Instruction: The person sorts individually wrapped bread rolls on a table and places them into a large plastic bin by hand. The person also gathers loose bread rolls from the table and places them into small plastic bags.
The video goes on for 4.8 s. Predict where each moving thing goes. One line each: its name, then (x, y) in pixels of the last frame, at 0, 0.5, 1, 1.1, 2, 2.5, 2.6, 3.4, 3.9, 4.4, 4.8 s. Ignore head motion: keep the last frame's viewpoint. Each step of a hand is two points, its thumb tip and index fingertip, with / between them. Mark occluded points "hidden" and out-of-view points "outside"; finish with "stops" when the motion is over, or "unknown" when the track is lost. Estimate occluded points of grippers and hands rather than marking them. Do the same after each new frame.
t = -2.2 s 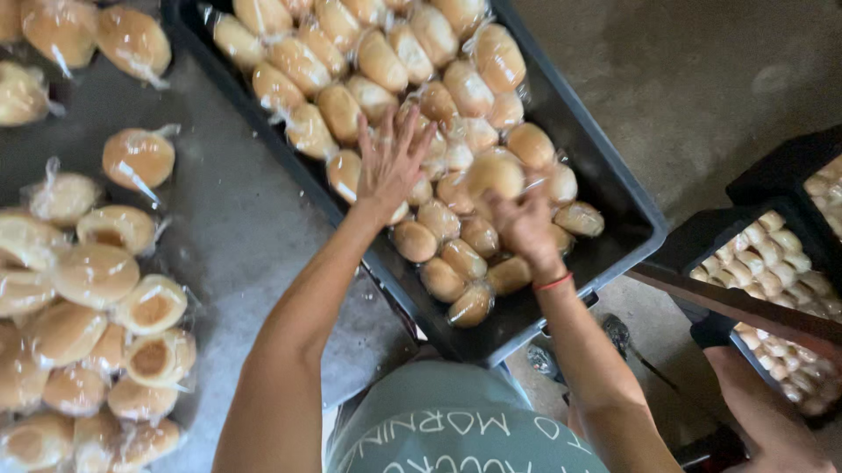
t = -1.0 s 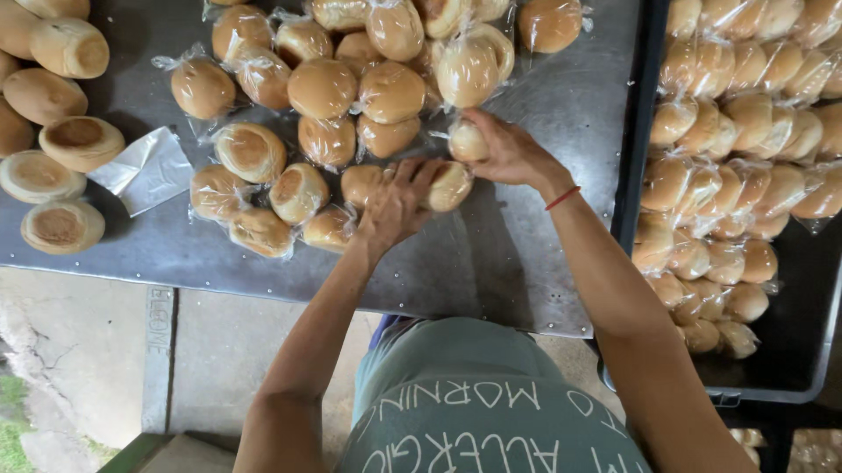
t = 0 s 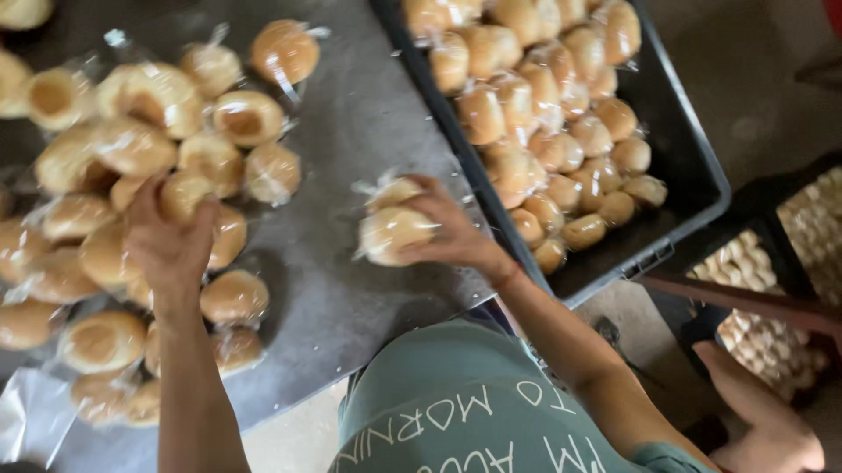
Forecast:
wrapped bread roll: (397, 236) (591, 147) (562, 147) (557, 152) hidden hidden hidden hidden hidden hidden hidden
wrapped bread roll: (395, 196) (641, 136) (620, 152) (615, 157) hidden hidden hidden hidden hidden hidden hidden
wrapped bread roll: (187, 197) (535, 151) hidden hidden hidden hidden hidden hidden hidden hidden hidden
wrapped golden bread roll: (286, 51) (286, 51) (286, 51) (286, 51) (286, 51) (286, 51) (286, 51) (286, 51) (286, 51) (350, 62) (560, 83)
wrapped bread roll: hidden hidden hidden hidden (272, 215) (224, 227) (225, 228) (316, 191) (325, 194) (612, 116) (553, 136)
wrapped bread roll: (247, 118) (247, 118) (247, 118) (247, 118) (247, 118) (222, 58) (231, 43) (323, 111) (334, 243) (570, 143) (518, 151)
left hand: (221, 194)/(176, 169) (567, 155)/(545, 138) (575, 194)/(573, 149) (568, 202)/(564, 154) (218, 188)/(166, 130) (234, 250)/(217, 202) (235, 254)/(218, 206) (317, 220)/(296, 172) (312, 101)/(288, 49) (376, 81)/(338, 32) (573, 97)/(562, 35)
right hand: (410, 252)/(406, 209) (568, 158)/(607, 130) (539, 173)/(556, 134) (541, 177)/(554, 138) (285, 243)/(269, 189) (224, 148)/(195, 88) (233, 120)/(207, 72) (329, 136)/(324, 92) (355, 258)/(337, 225) (554, 160)/(593, 120) (515, 179)/(541, 138)

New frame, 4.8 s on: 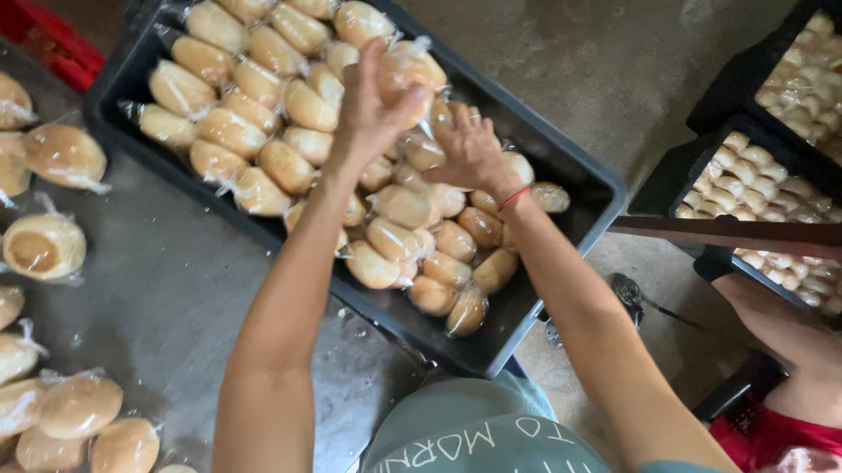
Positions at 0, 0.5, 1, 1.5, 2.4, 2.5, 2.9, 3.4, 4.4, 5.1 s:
wrapped golden bread roll: (410, 76) (462, 140) (463, 139) (462, 132) (492, 98) stops
wrapped bread roll: (421, 147) (413, 182) (414, 188) (417, 179) hidden hidden hidden hidden hidden hidden
left hand: (422, 90)/(379, 35) (483, 109)/(451, 112) (474, 136)/(472, 113) (464, 116)/(458, 92) (445, 237)/(439, 233) (446, 236)/(439, 232) (443, 238)/(445, 229) (444, 232)/(439, 230) (462, 209)/(469, 179) (235, 261)/(180, 239)
right hand: (427, 177)/(435, 125) (407, 207)/(428, 166) (404, 210)/(424, 164) (409, 196)/(438, 144) (469, 205)/(482, 189) (452, 212)/(472, 192) (455, 177)/(477, 163) (451, 177)/(464, 162) (471, 170)/(467, 132) (313, 177)/(298, 132)

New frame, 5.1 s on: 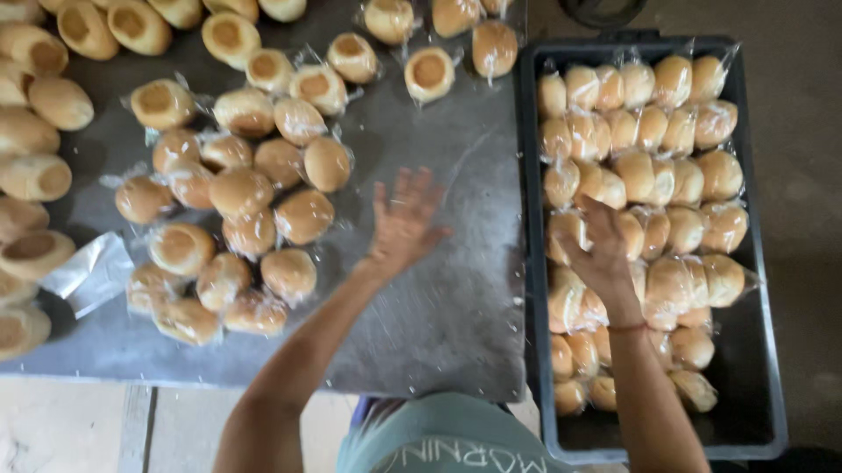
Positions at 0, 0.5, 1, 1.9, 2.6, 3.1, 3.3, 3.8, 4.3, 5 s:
wrapped golden bread roll: (455, 13) (455, 13) (404, 45) (357, 244) stops
wrapped golden bread roll: hidden outside (375, 34) (340, 193) stops
wrapped golden bread roll: hidden outside outside (335, 135) (286, 204) (190, 178) (164, 56) (264, 42) (578, 301) (624, 333)
wrapped golden bread roll: hidden (468, 2) (448, 32) (449, 158) (299, 110) (394, 25) (317, 68) (294, 96) (650, 341) (663, 325)
wrapped golden bread roll: hidden (296, 46) (296, 46) (296, 46) (296, 46) (296, 46) (420, 133) (616, 271) (729, 350) (729, 325)
left hand: (454, 231)/(449, 186) (383, 13)/outside unknown
right hand: (569, 236)/(591, 202) (494, 3)/outside (417, 12)/outside (432, 159)/(474, 134) (294, 123)/(329, 86) (382, 26)/(402, 41) (291, 69)/(311, 67) (283, 101)/(304, 92) (642, 362)/(676, 335) (634, 380)/(692, 333)

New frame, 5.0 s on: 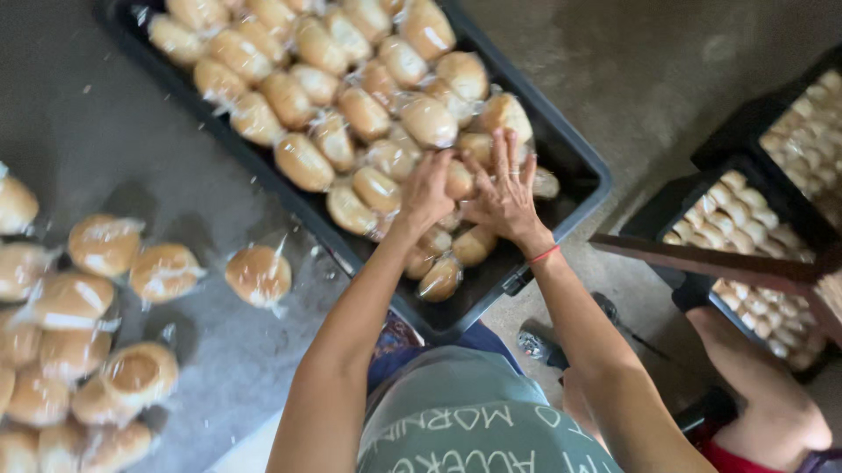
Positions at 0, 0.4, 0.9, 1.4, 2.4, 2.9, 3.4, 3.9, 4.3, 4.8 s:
wrapped golden bread roll: (258, 276) (258, 276) (231, 283) (198, 259) (268, 254) (448, 168) hidden hidden hidden hidden
wrapped golden bread roll: (164, 272) (164, 272) (200, 244) (185, 280) (280, 283) (432, 194) hidden hidden hidden hidden
wrapped golden bread roll: (105, 244) (105, 244) (105, 244) (105, 244) (95, 201) (421, 242) (427, 213) (440, 217) hidden hidden
wrapped golden bread roll: (454, 177) (470, 163) (470, 163) (470, 163) (470, 163) (470, 163) (470, 163) hidden hidden hidden
wrapped golden bread roll: (479, 148) (492, 154) (506, 141) (506, 141) (506, 141) (506, 141) (506, 141) hidden hidden hidden
wrapped golden bread roll: (507, 118) (510, 137) (524, 125) stops
left hand: (448, 189)/(450, 152) (390, 242)/(383, 208) (230, 251)/(179, 231) (207, 273)/(196, 259) (146, 210)/(74, 172) (426, 225)/(408, 206) (441, 220)/(418, 194) (443, 240)/(452, 207) (446, 225)/(450, 203) (436, 195)/(412, 144)
right hand: (461, 216)/(474, 148) (459, 210)/(475, 154) (262, 271)/(286, 237) (244, 267)/(235, 222) (297, 302)/(295, 258) (430, 213)/(441, 177) (445, 226)/(439, 192) (506, 174)/(546, 143) (491, 167)/(516, 132) (427, 164)/(420, 137)

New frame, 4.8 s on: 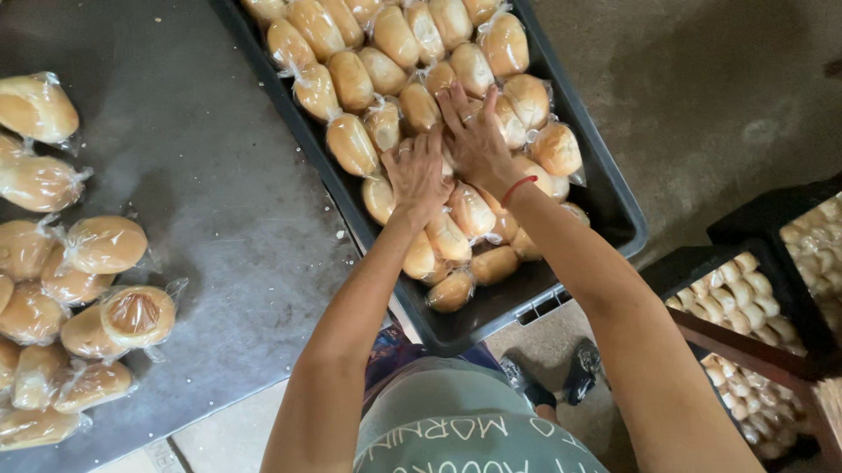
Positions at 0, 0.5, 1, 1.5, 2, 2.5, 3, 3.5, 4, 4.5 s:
wrapped bread roll: (137, 315) (137, 315) (137, 315) (137, 315) (143, 301) (216, 296) (264, 269) (554, 163) (586, 146) (563, 162)
wrapped golden bread roll: (556, 150) (556, 150) (559, 146) (562, 126) (566, 106) (566, 106) (566, 106) (566, 106) hidden hidden
wrapped bread roll: (105, 244) (105, 244) (105, 244) (105, 244) (105, 244) (129, 217) (249, 226) (583, 140) (574, 85) (598, 143)
wrapped bread roll: hidden hidden hidden (84, 310) (84, 310) (84, 310) (84, 310) (84, 310) (84, 310) (110, 254)
wrapped golden bread roll: hidden hidden hidden (51, 246) (51, 246) (51, 246) (51, 246) (51, 246) (51, 246) (52, 204)
left hand: (449, 182)/(435, 125) (449, 187)/(437, 119) (482, 217)/(469, 166) (488, 240)/(510, 223) (189, 305)/(110, 270) (225, 319)/(203, 266) (262, 267)/(255, 219) (476, 263)/(477, 218) (122, 293)/(55, 281) (133, 252)/(47, 242)
right hand: (446, 149)/(443, 120) (460, 187)/(455, 116) (537, 128)/(552, 80) (558, 138)/(583, 116) (165, 232)/(116, 165) (162, 252)/(126, 184) (280, 301)/(250, 253) (548, 185)/(574, 144) (468, 149)/(483, 98) (95, 207)/(67, 158)

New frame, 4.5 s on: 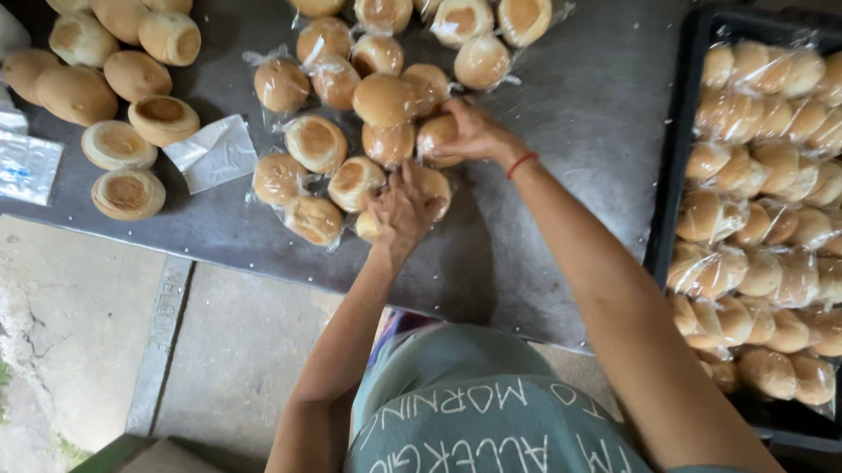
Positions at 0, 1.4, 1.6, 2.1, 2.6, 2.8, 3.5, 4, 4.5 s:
wrapped bread roll: (428, 192) (636, 337) (707, 370) (728, 370) (759, 382) (759, 382) hidden hidden hidden
wrapped golden bread roll: (441, 139) (711, 322) (795, 379) outside hidden hidden hidden hidden hidden
wrapped oval bread roll: (385, 100) (447, 117) (650, 286) (696, 380) hidden hidden hidden hidden hidden
wrapped bread roll: hidden (375, 242) (375, 242) (375, 242) (375, 242) (375, 242) (527, 305) (737, 376) (722, 362)
wrapped bread roll: (357, 184) (357, 184) (357, 184) (357, 184) (357, 184) (357, 184) (398, 196) (759, 418) (717, 371)
left hand: (443, 201)/(403, 157) (448, 126)/(432, 97) (629, 270)/(627, 256) (691, 358)/(683, 360) (699, 361)/(697, 333) (458, 256)/(456, 227) (421, 216)/(413, 177) (739, 410)/(797, 414) (710, 414)/(747, 406)
right hand: (435, 152)/(442, 109) (633, 364)/(667, 327) (711, 386)/(748, 362) (737, 398)/(799, 378) (706, 387)/(728, 369) (607, 324)/(619, 303) (545, 326)/(559, 283) (729, 387)/(768, 380) (733, 383)/(757, 367)

